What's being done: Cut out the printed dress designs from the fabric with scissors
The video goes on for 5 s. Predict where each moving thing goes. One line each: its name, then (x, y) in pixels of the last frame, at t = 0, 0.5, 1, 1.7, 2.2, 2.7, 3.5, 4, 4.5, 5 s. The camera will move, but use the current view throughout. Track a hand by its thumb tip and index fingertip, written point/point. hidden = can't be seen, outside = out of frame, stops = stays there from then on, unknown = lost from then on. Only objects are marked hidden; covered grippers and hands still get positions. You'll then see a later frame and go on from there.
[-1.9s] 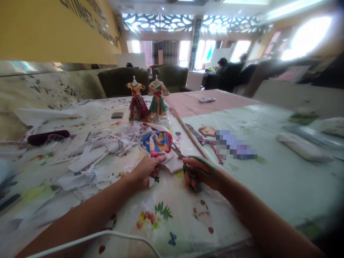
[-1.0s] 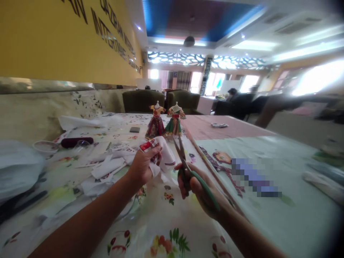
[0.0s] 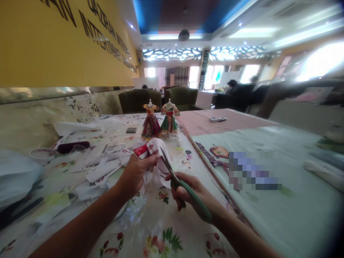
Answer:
left hand: (163, 156)/(159, 151) (166, 161)/(165, 155) (167, 161)/(166, 155) (166, 160)/(167, 152) (166, 161)/(167, 153) (166, 163)/(167, 155) stops

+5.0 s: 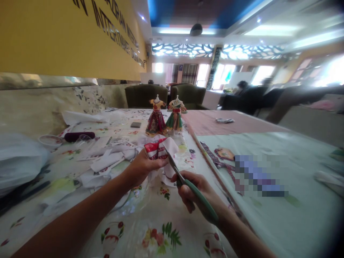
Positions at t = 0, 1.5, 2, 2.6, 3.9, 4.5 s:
green-handled scissors: (184, 182) (186, 179) (189, 175) (187, 175) (205, 162) (190, 169)
white fabric with red and blue dress print: (162, 156) (162, 155) (163, 156) (160, 154) (188, 188) (167, 167)
left hand: (172, 161)/(174, 152) (170, 161)/(167, 156) (161, 145)/(163, 155) (177, 163)/(174, 173) (166, 197)/(166, 198) (156, 150)/(157, 148)
right hand: (178, 187)/(172, 184) (188, 180)/(174, 182) (190, 169)/(177, 174) (188, 169)/(178, 179) (194, 161)/(195, 157) (180, 174)/(182, 166)

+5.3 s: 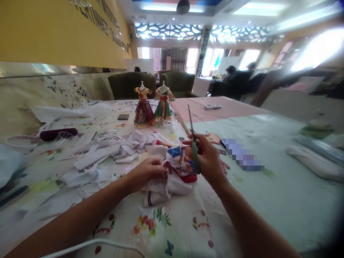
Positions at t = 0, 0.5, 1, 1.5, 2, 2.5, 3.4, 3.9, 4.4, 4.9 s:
green-handled scissors: (184, 154) (187, 153) (219, 133) (191, 156) (182, 166) (188, 139) (187, 147) (186, 152) (188, 153) (180, 160)
white fabric with red and blue dress print: (173, 169) (173, 172) (174, 171) (169, 171) (168, 171) (170, 171) (170, 167) (169, 166) (171, 165) (159, 162)
left hand: (167, 174)/(163, 172) (165, 182)/(162, 177) (165, 189)/(162, 183) (165, 186)/(161, 183) (165, 188)/(160, 183) (166, 188)/(166, 186) (161, 165)/(160, 161) (164, 164)/(158, 157) (170, 170)/(173, 167) (159, 156)/(160, 143)

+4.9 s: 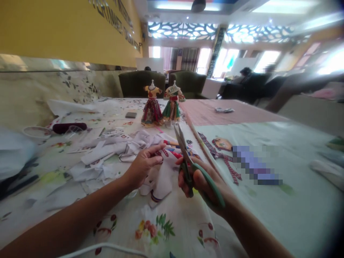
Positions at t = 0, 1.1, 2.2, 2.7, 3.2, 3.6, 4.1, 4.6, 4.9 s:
green-handled scissors: (191, 166) (179, 179) (179, 179) (180, 179) stops
white fabric with red and blue dress print: (165, 165) (168, 152) (172, 152) (176, 155) stops
left hand: (166, 159)/(168, 145) (154, 143)/(154, 127) (159, 146)/(157, 128) (166, 154)/(163, 134) (168, 155)/(161, 132) (168, 155)/(161, 132) (168, 156)/(161, 130) (166, 158)/(164, 131) (166, 158)/(164, 132)
right hand: (194, 171)/(180, 167) (176, 182)/(166, 185) (178, 181)/(164, 181) (178, 183)/(164, 180) (176, 182)/(165, 182) (175, 182)/(167, 182) (176, 183)/(167, 183) stops

